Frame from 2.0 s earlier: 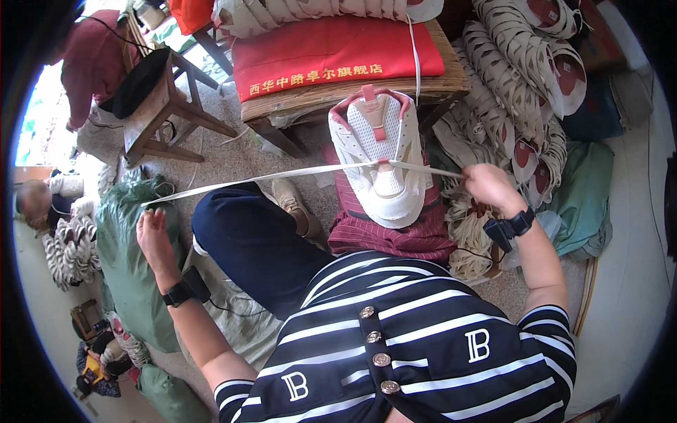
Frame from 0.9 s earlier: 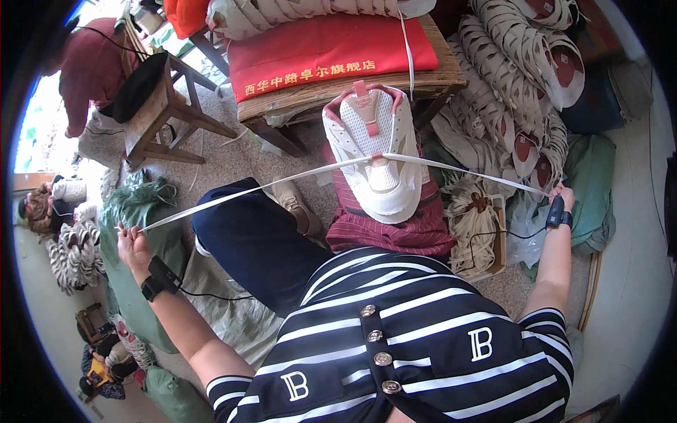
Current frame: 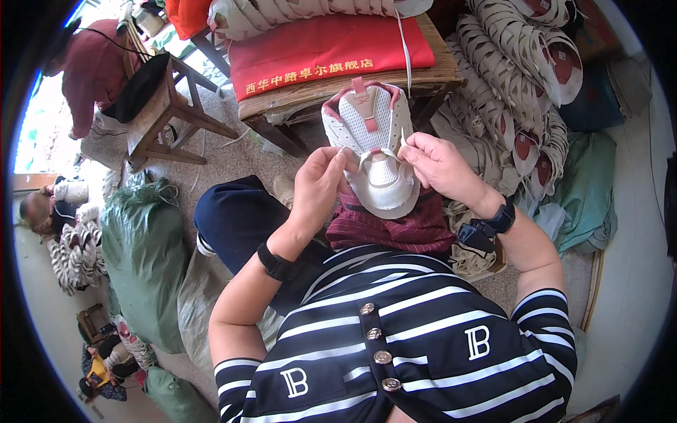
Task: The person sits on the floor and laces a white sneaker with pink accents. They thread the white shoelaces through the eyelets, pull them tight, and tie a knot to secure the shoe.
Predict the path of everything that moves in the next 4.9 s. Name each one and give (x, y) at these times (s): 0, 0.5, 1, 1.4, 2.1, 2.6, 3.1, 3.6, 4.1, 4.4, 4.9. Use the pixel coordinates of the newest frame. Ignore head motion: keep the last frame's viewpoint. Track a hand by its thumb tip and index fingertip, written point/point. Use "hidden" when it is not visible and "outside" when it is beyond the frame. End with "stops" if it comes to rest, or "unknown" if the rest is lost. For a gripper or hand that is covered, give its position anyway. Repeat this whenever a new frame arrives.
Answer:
white shoelace: (377, 151) (377, 153) (373, 151) (386, 155) (385, 145) (395, 141) (402, 144) (389, 151) (371, 147) (372, 119) (372, 142)
white sneaker with pink accents: (376, 149) (375, 151) (373, 148) (391, 147) (387, 142) (388, 142) (382, 145) (370, 154) (371, 153) (374, 148) (373, 147)
left hand: (341, 152)/(350, 154) (355, 159)/(357, 173) (359, 156)/(360, 164) (370, 156)/(367, 148) (377, 150)/(373, 145) (390, 129)/(382, 114) (387, 128)/(380, 127) (382, 127)/(379, 125) (361, 116)/(353, 98) (354, 108)/(375, 111) (302, 94)/(339, 127)
right hand: (405, 150)/(403, 160) (401, 152)/(403, 167) (392, 149)/(405, 152) (408, 155)/(404, 138) (415, 149)/(386, 125) (404, 135)/(408, 125) (397, 113)/(404, 122) (395, 120)/(395, 128) (373, 116)/(364, 115) outside (421, 56)/(411, 39)

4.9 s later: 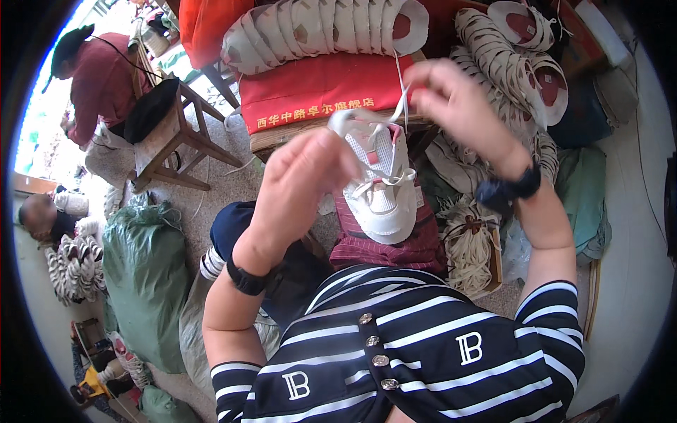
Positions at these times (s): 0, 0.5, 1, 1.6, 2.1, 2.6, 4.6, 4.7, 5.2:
white shoelace: (378, 178) (355, 152) (362, 159) (361, 176) (367, 173) (364, 171) (365, 159) (367, 155) (374, 168)
left hand: (323, 139)/(352, 167) (314, 116)/(344, 139) (263, 81)/(287, 121) (315, 131)/(336, 152) (372, 192)/(359, 189) (370, 188)/(352, 196) (247, 8)/(245, 102) (244, 7)/(262, 90) (160, 127)/(178, 118)
right hand: (418, 99)/(410, 83) (369, 196)/(369, 186) (374, 218)/(369, 208) (392, 184)/(399, 179) (395, 190)/(401, 185) (387, 187)/(395, 182) (395, 162)/(393, 161) (390, 145)/(377, 142) (436, 88)/(421, 89)

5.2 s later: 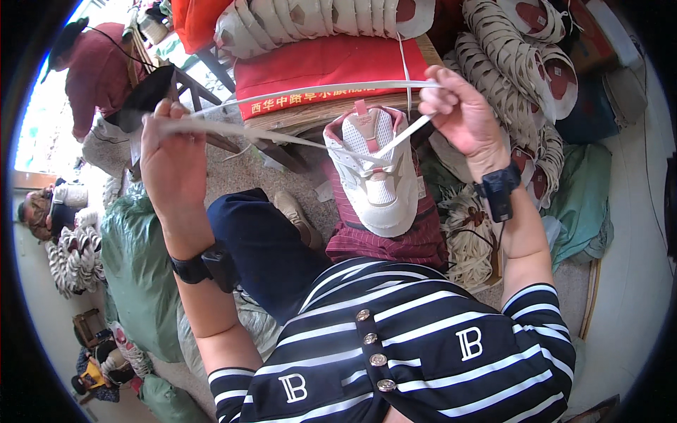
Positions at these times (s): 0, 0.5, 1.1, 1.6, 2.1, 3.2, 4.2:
left hand: (147, 116)/(165, 106) (164, 161)/(164, 168) (248, 147)/(263, 143) (342, 166)/(353, 175) (349, 169)/(355, 184) (351, 169)/(350, 157) (352, 162)/(347, 158)
right hand: (443, 73)/(426, 74) (520, 105)/(513, 100) (472, 142)/(464, 144) (402, 166)/(405, 179) (405, 160)/(408, 168) (402, 157)/(396, 148) (404, 53)/(383, 85)

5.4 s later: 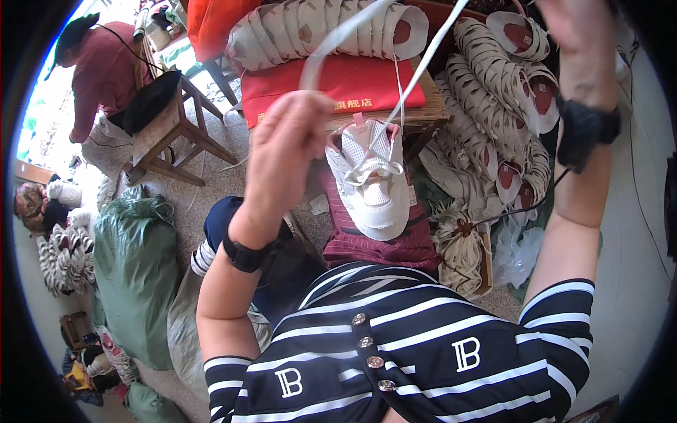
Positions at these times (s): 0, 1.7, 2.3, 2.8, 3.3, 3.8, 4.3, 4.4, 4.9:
white shoelace: (376, 163) (365, 168) (367, 174) (363, 176) (362, 176) (367, 175) (367, 173) (367, 174) (356, 173)
left hand: (306, 101)/(331, 107) (132, 177)/(138, 168) (331, 166)/(341, 172) (336, 176)/(338, 188) (343, 174)/(338, 170) (334, 179)/(339, 162) (342, 166)/(335, 163) (343, 165)/(339, 164) (331, 128)/(345, 137)
right hand: outside (501, 114)/(495, 110) (393, 166)/(394, 165) (386, 167)/(383, 155) (378, 167)/(378, 156) (416, 162)/(413, 150) (395, 163)/(394, 149) (393, 164)/(394, 153) (366, 146)/(369, 153)

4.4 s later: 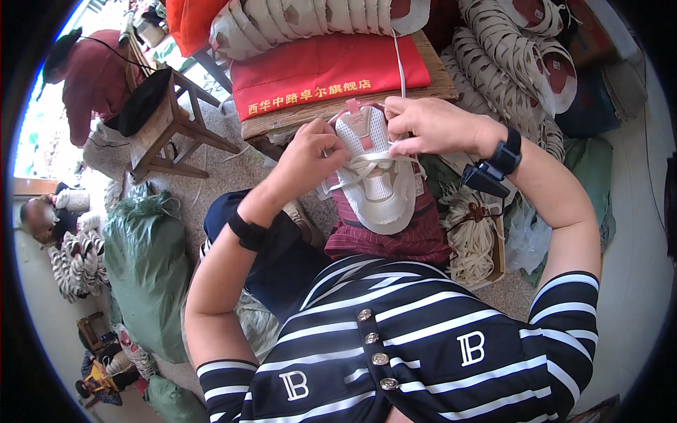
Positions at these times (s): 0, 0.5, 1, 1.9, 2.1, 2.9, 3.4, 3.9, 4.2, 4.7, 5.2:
white shoelace: (372, 161) (357, 164) (366, 162) (374, 156) (375, 159) (375, 158) (330, 179) (375, 161) (378, 158) (380, 163) (372, 160)
white sneaker with pink accents: (374, 168) (369, 170) (371, 170) (374, 169) (373, 169) (371, 168) (354, 189) (372, 161) (377, 162) (380, 166) (374, 168)
left hand: (346, 153)/(342, 151) (324, 117)/(341, 126) (350, 146)/(367, 144) (359, 155)/(354, 143) (357, 155)/(351, 143) (357, 155)/(350, 146) (312, 149)/(321, 143) (350, 159)/(349, 153) (362, 153)/(359, 149) (362, 153)/(364, 125) (338, 170)/(331, 161)
right hand: (400, 150)/(402, 138) (369, 133)/(372, 140) (385, 145)/(382, 136) (381, 131)/(378, 118) (386, 133)/(382, 119) (374, 137)/(366, 124) (319, 154)/(306, 146) (363, 242)/(362, 236) (361, 247)/(363, 237) (392, 134)/(394, 123) (406, 117)/(403, 103)

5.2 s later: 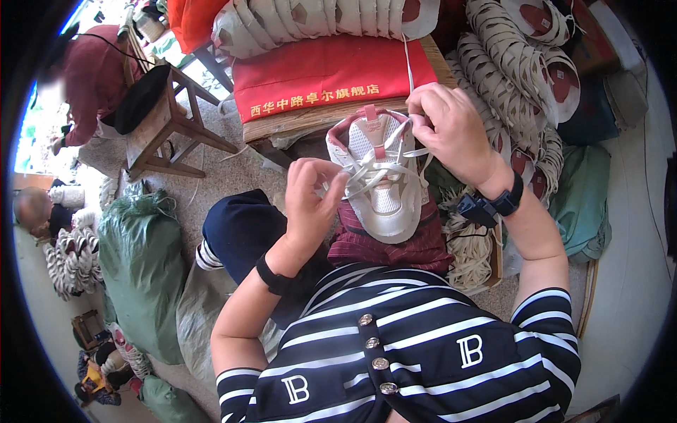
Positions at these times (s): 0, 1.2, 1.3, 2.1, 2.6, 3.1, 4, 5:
left hand: (343, 177)/(336, 168) (334, 185)/(331, 169) (356, 203)/(351, 188) (353, 166)/(349, 157) (336, 164)/(327, 151) (342, 165)/(331, 154) (279, 138)/(274, 140) (337, 219)/(335, 237)
right hand: (414, 125)/(412, 111) (423, 133)/(421, 123) (404, 142)/(404, 128) (418, 135)/(425, 129) (441, 119)/(437, 111) (406, 157)/(420, 151) (400, 138)/(403, 132) (414, 127)/(409, 114)

